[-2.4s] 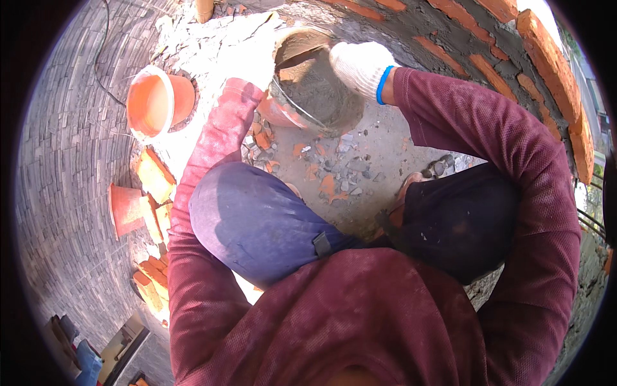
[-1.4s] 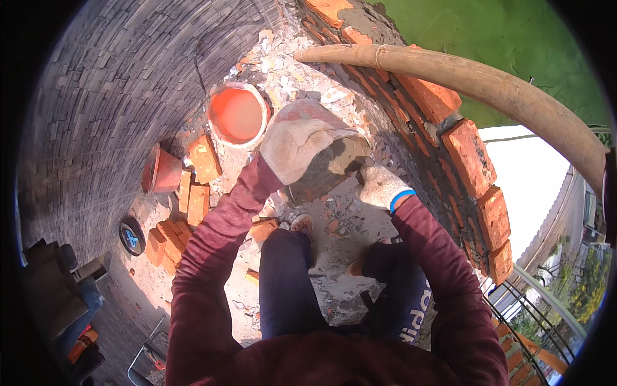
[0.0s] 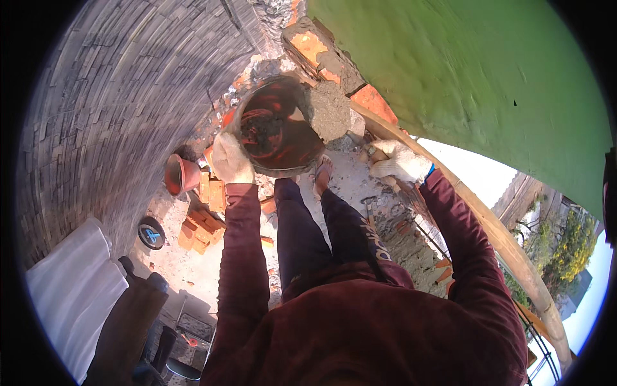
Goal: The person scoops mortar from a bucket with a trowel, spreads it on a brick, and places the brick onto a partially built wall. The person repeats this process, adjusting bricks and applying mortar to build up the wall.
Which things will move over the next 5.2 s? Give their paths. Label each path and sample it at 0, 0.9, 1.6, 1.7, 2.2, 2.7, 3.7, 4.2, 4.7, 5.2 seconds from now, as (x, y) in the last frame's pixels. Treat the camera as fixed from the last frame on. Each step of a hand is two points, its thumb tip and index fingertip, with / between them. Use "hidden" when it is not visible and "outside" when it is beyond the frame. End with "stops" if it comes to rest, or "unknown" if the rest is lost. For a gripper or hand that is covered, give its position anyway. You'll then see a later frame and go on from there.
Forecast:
steel trowel with wooden handle: (347, 127) (349, 68) (360, 81) (363, 84) (338, 74) (348, 50) (279, 120) (276, 99) (271, 118) (257, 161)
mortar-coated orange bucket: (277, 127) (256, 153) (261, 154) (262, 154) (273, 146) (261, 151) (254, 116) (246, 116) (253, 135) (261, 145)
left hand: (224, 138)/(233, 131) (215, 160)/(223, 156) (222, 163)/(228, 160) (225, 163)/(231, 160) (236, 154)/(241, 149) (224, 151)/(233, 148) (183, 88)/(187, 80) (159, 77)/(177, 72) (204, 83)/(212, 74) (201, 103)/(212, 90)
right hand: (374, 174)/(366, 165) (358, 75)/(367, 87) (373, 93)/(380, 94) (375, 94)/(381, 95) (356, 94)/(358, 93) (368, 66)/(369, 58) (325, 159)/(319, 139) (327, 153)/(316, 125) (306, 152)/(308, 134) (305, 192)/(297, 185)

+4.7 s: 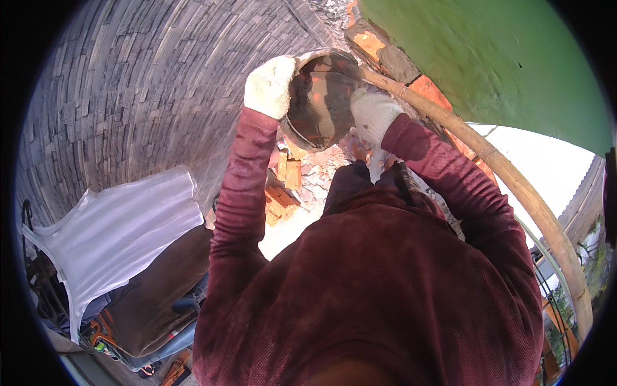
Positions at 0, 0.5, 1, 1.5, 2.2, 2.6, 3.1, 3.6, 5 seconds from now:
steel trowel with wooden handle: (337, 95) (327, 125) (374, 95) (384, 61) (324, 90) (310, 89) (331, 104) (335, 132) (410, 69)
mortar-coated orange bucket: (323, 99) (315, 121) (327, 125) (320, 146) (323, 99) (317, 91) (319, 89) (325, 128) (312, 184)
left hand: (289, 64)/(294, 60) (289, 74)/(294, 69) (284, 103)/(293, 109) (267, 123)/(279, 123) (245, 83)/(256, 79) (237, 81)/(245, 78) (247, 70)/(255, 65) (297, 89)/(302, 85) (269, 175)/(273, 174)
right hand: (365, 120)/(366, 108) (363, 150)/(358, 147) (393, 125)/(385, 120) (397, 81)/(401, 70) (366, 121)/(355, 99) (364, 120)/(343, 91) (375, 130)/(365, 105) (366, 151)/(362, 145) (419, 91)/(427, 92)

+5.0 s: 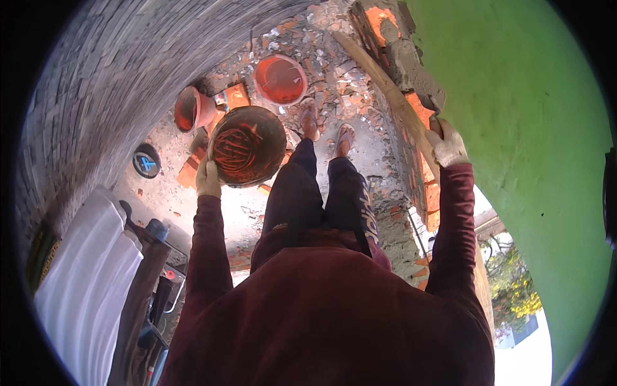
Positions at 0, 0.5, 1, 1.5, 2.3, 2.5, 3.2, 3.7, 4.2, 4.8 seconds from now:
steel trowel with wooden handle: (429, 95) (369, 142) (346, 167) (336, 201) (367, 196) (366, 190) (331, 129) (316, 129) (312, 127) (353, 109)
mortar-coated orange bucket: (247, 146) (274, 138) (173, 109) (171, 140) (172, 181) stops
orange bucket full of mortar: hidden (284, 237) (284, 237) (284, 237) (282, 212) (287, 180) (300, 125) stops
left hand: (209, 162)/(213, 155) (251, 176)/(256, 167) (234, 177)/(241, 165) (284, 246)/(289, 241) (276, 228)/(282, 228) (275, 199)/(285, 206) (277, 146)/(272, 145) (328, 231)/(320, 224) (325, 229)/(319, 222) (316, 216)/(311, 211)
right hand: (428, 128)/(432, 126) (383, 169)/(387, 167) (365, 189)/(369, 185) (352, 218)/(355, 213) (372, 220)/(374, 218) (367, 217)/(371, 214) (349, 146)/(351, 140) (327, 134)/(329, 132) (326, 143)/(328, 139) (359, 145)/(364, 142)

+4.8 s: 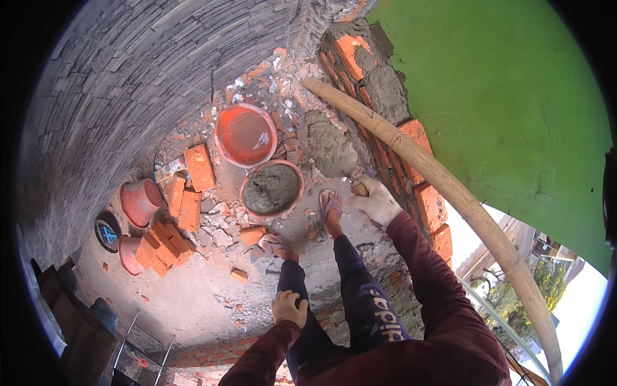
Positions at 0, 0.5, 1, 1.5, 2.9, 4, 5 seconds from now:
steel trowel with wooden handle: (336, 154) (385, 41) (379, 70) (381, 75) (287, 194) (385, 44) (350, 35)
left hand: (305, 301)/(298, 296) (310, 303)/(304, 299) (313, 300)/(307, 297) (312, 300)/(307, 297) (312, 312)/(306, 305) (312, 301)/(308, 298) (321, 300)/(316, 298)
right hand: (350, 199)/(355, 196) (383, 74)/(390, 68) (392, 79)/(400, 94) (398, 82)/(402, 98) (301, 213)/(305, 210) (391, 65)/(399, 71) (362, 36)/(369, 32)

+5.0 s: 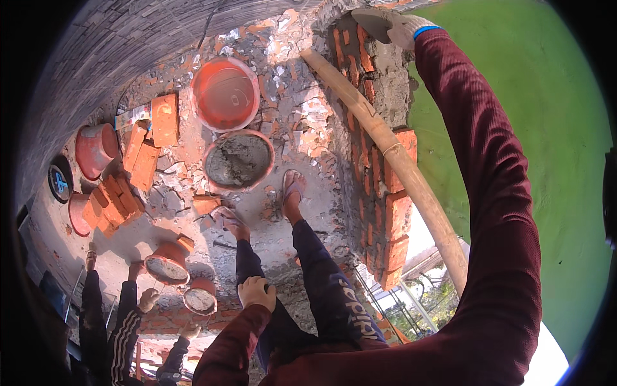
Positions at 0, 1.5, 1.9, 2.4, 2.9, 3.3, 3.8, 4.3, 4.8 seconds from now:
steel trowel with wooden handle: (376, 24) (299, 168) (282, 170) (278, 173) (284, 169) (291, 189) (278, 171) (276, 152) (280, 147)
orange clay brick: (165, 120) (165, 120) (165, 120) (165, 120) (151, 120) (172, 78) (399, 80) (394, 93) (393, 94)
left hand: (272, 288)/(267, 284) (282, 301)/(270, 290) (250, 261)/(243, 257) (177, 155)/(151, 145) (153, 118)/(139, 109) (176, 102)/(169, 43) (374, 63)/(426, 75) (368, 81)/(415, 95) (374, 76)/(412, 97)
right hand: (389, 30)/(396, 28) (325, 188)/(330, 180) (292, 212)/(297, 204) (285, 220)/(287, 209) (300, 212)/(288, 199) (282, 233)/(275, 220) (267, 211)/(268, 210) (280, 198)/(273, 190) (282, 192)/(277, 184)

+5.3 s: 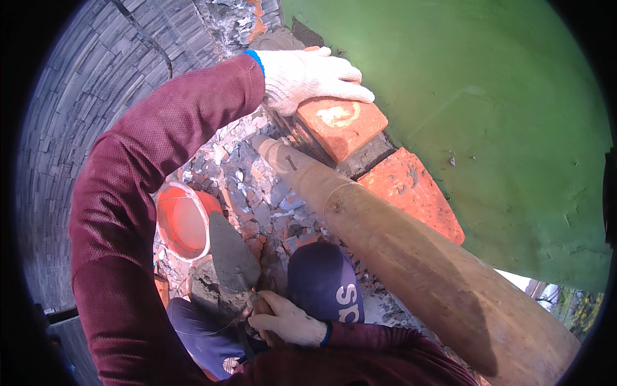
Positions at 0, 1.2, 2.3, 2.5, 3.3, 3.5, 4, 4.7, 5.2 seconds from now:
steel trowel with wooden handle: (236, 262) (499, 177) (306, 53) outside (319, 41) (326, 57) (363, 9) (338, 43) (320, 53)
orange clay brick: (335, 114) (330, 98) (325, 103) (325, 101) (326, 102) (331, 105) (325, 104) (320, 103) (327, 105)
left hand: (298, 104)/(367, 98) (312, 108)/(319, 79) (329, 121)/(290, 84) (331, 126)/(304, 81) (335, 120)/(310, 83) (337, 118)/(312, 80) (331, 124)/(308, 87) (333, 127)/(308, 89) (340, 125)/(318, 90)
right hand: (251, 319)/(254, 310) (465, 310)/(496, 263) (357, 88)/(353, 58) (365, 62)/(365, 30) (366, 74)/(368, 58) (368, 81)/(368, 65) (413, 75)/(410, 41) (394, 102)/(389, 69) (371, 89)/(373, 73)

